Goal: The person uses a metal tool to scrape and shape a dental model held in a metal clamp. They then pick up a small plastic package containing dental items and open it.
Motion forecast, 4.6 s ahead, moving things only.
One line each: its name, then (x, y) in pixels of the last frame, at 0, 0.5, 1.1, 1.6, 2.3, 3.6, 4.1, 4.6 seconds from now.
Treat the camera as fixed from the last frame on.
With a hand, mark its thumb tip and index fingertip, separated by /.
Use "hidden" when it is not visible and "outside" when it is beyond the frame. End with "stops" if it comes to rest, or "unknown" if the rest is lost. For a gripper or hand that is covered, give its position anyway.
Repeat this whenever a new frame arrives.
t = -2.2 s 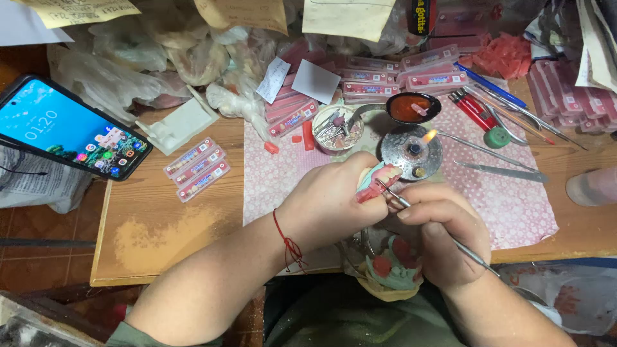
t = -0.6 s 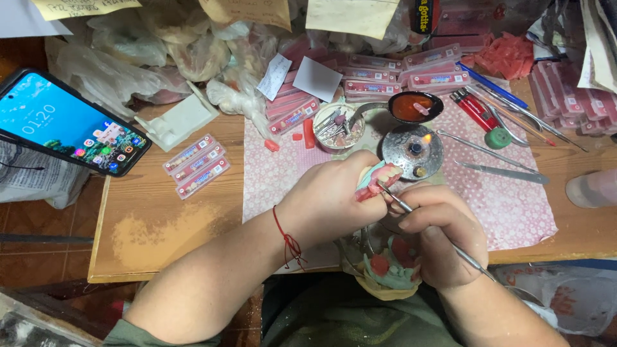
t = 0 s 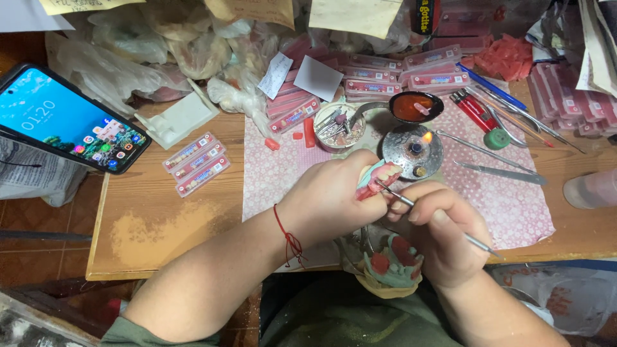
double-ended metal wax carver: (439, 220) (432, 207) (461, 229) (426, 203) (402, 196) (433, 200) (429, 196) (526, 100)
left hand: (388, 198)/(369, 181) (370, 196)/(372, 180) (389, 199)/(371, 185) (393, 210)/(375, 181) (375, 208)/(376, 180) (373, 204)/(369, 180) (368, 200)/(364, 181) (388, 212)/(369, 187)
right hand: (435, 215)/(416, 224) (432, 200)/(418, 207) (450, 222)/(425, 221) (381, 210)/(411, 210) (374, 199)/(384, 203) (384, 204)/(424, 219) (387, 200)/(416, 214) (478, 100)/(516, 83)

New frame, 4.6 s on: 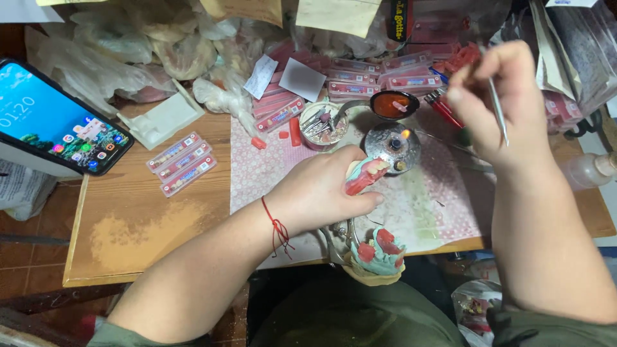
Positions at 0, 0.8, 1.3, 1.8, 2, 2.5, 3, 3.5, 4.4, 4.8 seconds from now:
dental model in metal articulator clamp: (365, 175) (365, 175) (362, 174) (363, 173) (332, 148) (304, 130) (360, 183) (364, 183) (369, 188) (370, 188)
double-ended metal wax carver: (494, 94) (458, 76) (490, 80) (441, 162) (440, 164) (456, 173) stops
translucent plastic bottle with nozzle: (588, 171) (588, 171) (588, 171) (588, 171) (588, 171) (588, 171) (588, 171) (588, 171) (451, 213) (404, 219)
left hand: (376, 200)/(357, 178) (364, 194)/(361, 173) (356, 198)/(359, 167) (358, 197)/(359, 170) (337, 174)/(350, 148) (310, 159)/(321, 135) (363, 206)/(368, 185) (365, 203)/(369, 183) (372, 209)/(368, 177) (374, 210)/(368, 181)
right hand: (453, 94)/(484, 77) (410, 89)/(443, 57) (493, 124)/(477, 63) (447, 171)/(447, 160) (439, 169)/(444, 160) (299, 246)/(300, 190) (400, 264)/(433, 208) (589, 256)/(581, 285) (432, 241)/(467, 194) (389, 244)/(411, 194)

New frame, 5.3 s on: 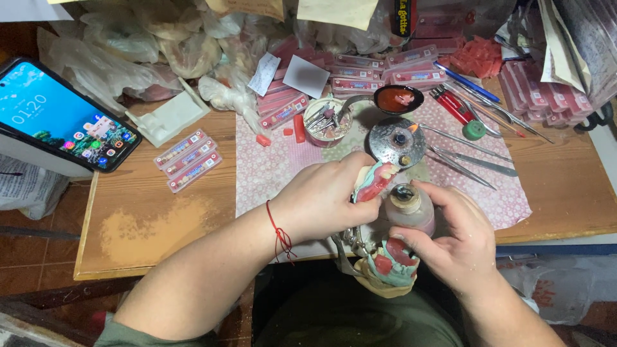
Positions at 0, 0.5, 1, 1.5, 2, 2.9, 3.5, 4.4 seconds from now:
flat-handled metal scalpel: (480, 163) (480, 163) (480, 163) (488, 164) (470, 163) (400, 193) (398, 190) (391, 190)
translucent plastic bottle with nozzle: (410, 210) (410, 210) (591, 174) stops
right hand: (394, 234)/(416, 187) (397, 233)/(420, 188) (585, 180)/outside (522, 174)/(526, 173) (494, 175)/(483, 161) (393, 204)/(428, 220) (399, 200)/(429, 218) (384, 201)/(414, 220)

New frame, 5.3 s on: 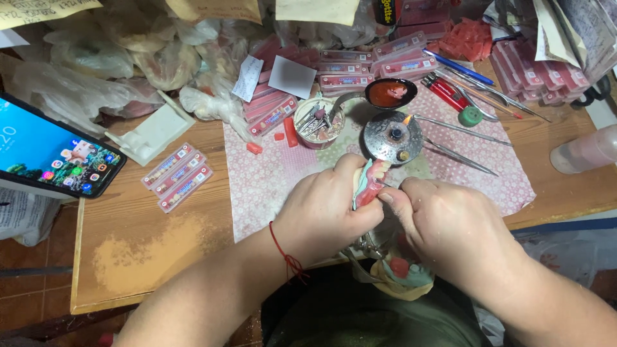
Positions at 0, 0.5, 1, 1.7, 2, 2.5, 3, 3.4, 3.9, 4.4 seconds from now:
flat-handled metal scalpel: (390, 186) (389, 187) (387, 188) (385, 189) (386, 189) (384, 192) (442, 125) (436, 73) (437, 69) hidden
right hand: (388, 198)/(417, 216) (383, 198)/(410, 210) (381, 198)/(409, 206) (378, 202)/(406, 207) (376, 203)/(404, 206) (375, 197)/(410, 216) (457, 126)/(477, 151) (425, 82)/(470, 88) (419, 80)/(476, 85) (396, 178)/(386, 169)

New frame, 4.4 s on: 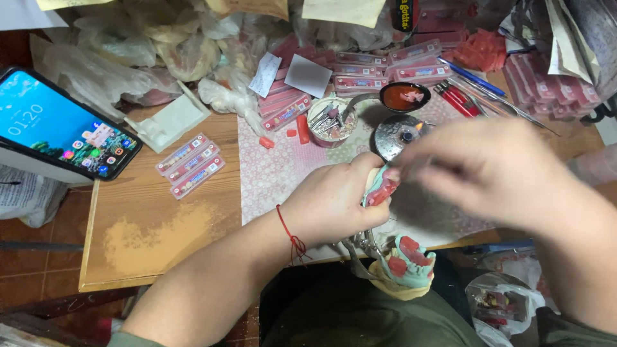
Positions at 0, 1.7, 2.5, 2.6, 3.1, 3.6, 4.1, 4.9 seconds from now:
flat-handled metal scalpel: hidden hidden (535, 187) (535, 187) (535, 187) (535, 187) (535, 187) (518, 186)
translucent plastic bottle with nozzle: (598, 165) (598, 165) (598, 165) (604, 164) (430, 207) (416, 206) outside (599, 167)
left hand: (382, 206)/(373, 176) (393, 210)/(391, 172) (384, 206)/(385, 179) (386, 205)/(387, 177) (389, 204)/(380, 166) (389, 201)/(382, 172) (383, 204)/(378, 175) (383, 208)/(374, 171)
right hand: (411, 177)/(401, 167) (611, 291)/outside (592, 176)/outside (584, 174)/outside (420, 234)/(448, 185) (404, 229)/(427, 188) (597, 172)/outside (535, 203)/(525, 187)

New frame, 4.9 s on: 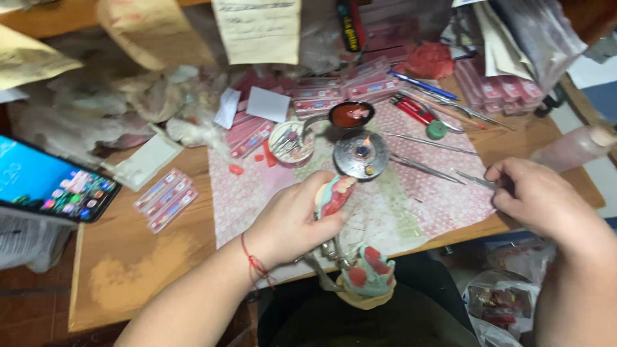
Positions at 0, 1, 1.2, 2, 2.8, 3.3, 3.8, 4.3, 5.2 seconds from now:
flat-handled metal scalpel: (484, 182) (353, 205) (354, 204) (348, 202) (351, 202) (348, 200) (347, 201) stops
right hand: (503, 196)/(493, 182) (380, 225)/(366, 208) (378, 234)/(368, 207) (370, 222)/(359, 206) (374, 238)/(363, 208) (369, 223)/(358, 204) stops

